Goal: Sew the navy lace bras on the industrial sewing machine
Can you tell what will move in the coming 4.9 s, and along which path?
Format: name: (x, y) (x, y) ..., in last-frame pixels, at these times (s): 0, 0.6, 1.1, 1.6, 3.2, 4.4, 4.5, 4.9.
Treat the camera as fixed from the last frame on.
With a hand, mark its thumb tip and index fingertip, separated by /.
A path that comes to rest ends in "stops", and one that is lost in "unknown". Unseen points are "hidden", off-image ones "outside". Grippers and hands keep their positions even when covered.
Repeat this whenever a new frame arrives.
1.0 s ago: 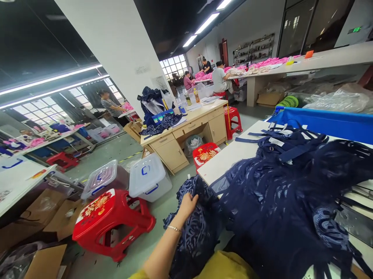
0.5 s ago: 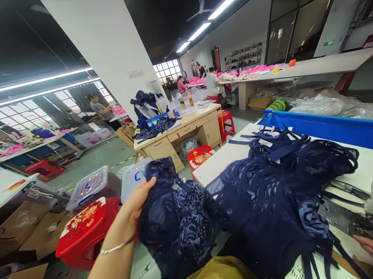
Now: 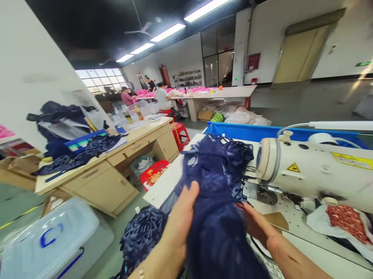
navy lace bra: (216, 221) (245, 202) (250, 210) (254, 220) (252, 222) (253, 217) (253, 217) (251, 220)
left hand: (194, 179)/(197, 174) (223, 153)/(223, 143) (239, 163)/(246, 152) (248, 198)/(255, 197) (247, 192)/(260, 191) (250, 190)/(259, 193) stops
right hand: (257, 237)/(236, 205) (258, 214)/(249, 193) (260, 203)/(253, 194) unknown

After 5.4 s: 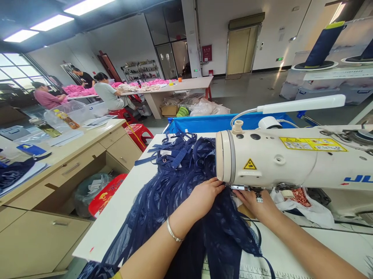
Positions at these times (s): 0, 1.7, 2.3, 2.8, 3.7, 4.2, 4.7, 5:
navy lace bra: (224, 222) (211, 214) (208, 218) (213, 229) (215, 218) (215, 220) (217, 224) (217, 224)
left hand: (217, 191)/(227, 190) (198, 191)/(213, 188) (222, 203)/(219, 178) (233, 205)/(232, 207) (218, 180)/(220, 181) (220, 183)/(224, 175) (231, 200)/(226, 197) (229, 196)/(225, 196)

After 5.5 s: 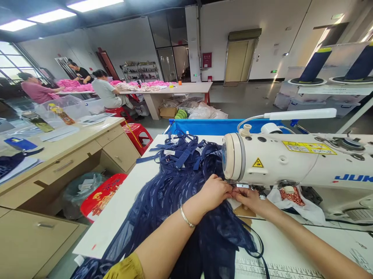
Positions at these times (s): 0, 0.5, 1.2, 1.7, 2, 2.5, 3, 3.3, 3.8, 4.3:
left hand: (231, 196)/(227, 196) (221, 180)/(225, 181) (228, 187)/(228, 185) (223, 188)/(229, 189) (220, 190)/(230, 196) (224, 188)/(226, 184) unknown
right hand: (233, 193)/(234, 200) (234, 191)/(234, 192) (232, 187)/(229, 183) (233, 188)/(233, 183) (233, 185)/(232, 184) (235, 186)/(233, 187) (233, 185)/(231, 183) (234, 185)/(232, 184) (234, 185)/(232, 185) (243, 192)/(233, 186)

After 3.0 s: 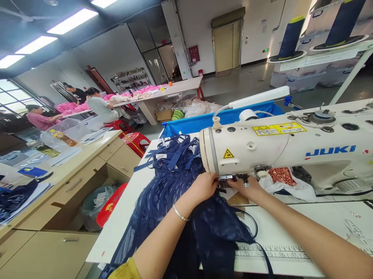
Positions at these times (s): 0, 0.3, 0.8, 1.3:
right hand: (226, 177)/(225, 176) (227, 177)/(226, 177) (227, 177)/(226, 177) (237, 182)/(227, 177)

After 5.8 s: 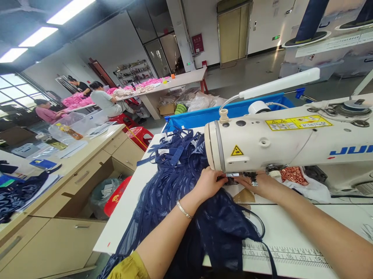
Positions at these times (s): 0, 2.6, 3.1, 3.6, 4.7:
navy lace bra: (221, 215) (209, 189) stops
navy lace bra: hidden outside outside outside (133, 251)
left hand: (226, 180)/(228, 175) outside/(140, 276) outside outside (105, 233)/(117, 210)

